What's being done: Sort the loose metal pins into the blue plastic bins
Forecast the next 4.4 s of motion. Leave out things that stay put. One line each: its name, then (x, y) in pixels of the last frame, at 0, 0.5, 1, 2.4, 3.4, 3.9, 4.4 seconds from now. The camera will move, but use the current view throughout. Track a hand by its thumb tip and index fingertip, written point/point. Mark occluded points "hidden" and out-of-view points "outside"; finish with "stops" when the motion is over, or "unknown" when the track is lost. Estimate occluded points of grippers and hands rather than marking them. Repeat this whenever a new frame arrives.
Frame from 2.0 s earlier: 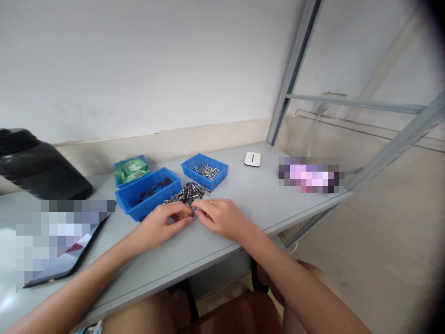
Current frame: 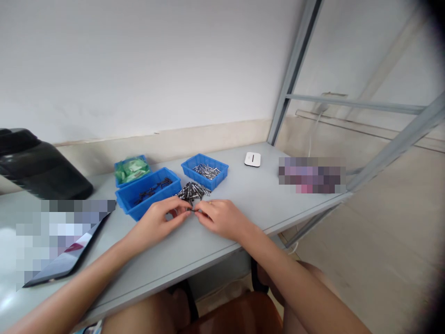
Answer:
metal pin with black sleeve: (193, 211) (192, 214) (191, 220) (192, 216) (192, 207) hidden hidden
left hand: (190, 212)/(192, 211) (190, 214)/(190, 216) (193, 218)/(192, 223) (193, 217)/(188, 223) (189, 212)/(190, 211) (149, 184)/(153, 179) (157, 190)/(160, 183)

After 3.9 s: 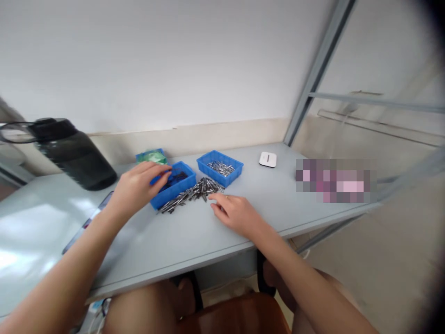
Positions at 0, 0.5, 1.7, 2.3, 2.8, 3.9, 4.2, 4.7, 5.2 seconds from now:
left hand: (168, 175)/(171, 171) (175, 181)/(177, 175) (194, 202)/(194, 202) (194, 202)/(195, 200) (198, 206)/(203, 203) (198, 205)/(203, 201) (198, 205)/(202, 201) (200, 205)/(203, 203) (202, 204)/(205, 203)
right hand: (215, 205)/(209, 201) (214, 207)/(209, 202) (213, 207)/(210, 205) (211, 206)/(212, 209) (212, 207)/(207, 198) (212, 204)/(210, 203) (212, 202)/(210, 203) (212, 204)/(211, 205) (210, 208)/(212, 212)

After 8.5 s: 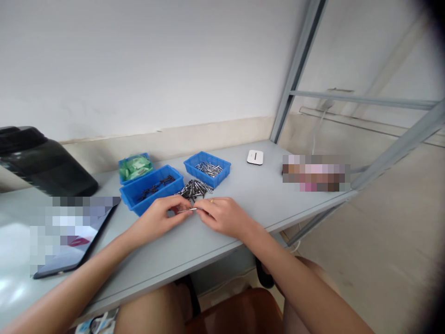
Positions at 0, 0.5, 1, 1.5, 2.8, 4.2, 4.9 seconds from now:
silver metal pin: (192, 210) (192, 209) (192, 208) (194, 206) (192, 205) (194, 205) (193, 199)
left hand: (192, 212)/(191, 213) (191, 209)/(193, 209) (191, 210)/(191, 213) (191, 211)/(192, 213) (192, 208)/(190, 212) (192, 209)/(190, 211) (186, 204)/(188, 204)
right hand: (200, 211)/(195, 210) (199, 212)/(199, 214) (201, 210)/(194, 204) (201, 208)/(196, 204) (200, 211)/(193, 203) (200, 207)/(197, 204) (204, 200)/(202, 202)

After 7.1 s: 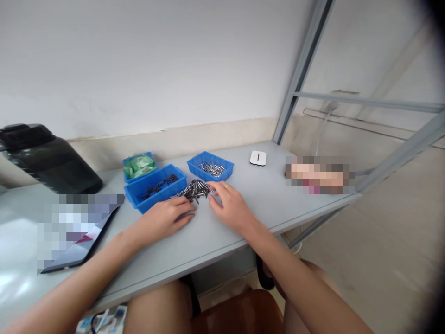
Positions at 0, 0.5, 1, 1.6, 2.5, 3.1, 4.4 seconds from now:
right hand: (212, 195)/(206, 183) (209, 202)/(202, 196) (208, 204)/(199, 196) (204, 209)/(199, 206) (204, 208)/(204, 212) (204, 208)/(203, 209) (203, 210)/(203, 214)

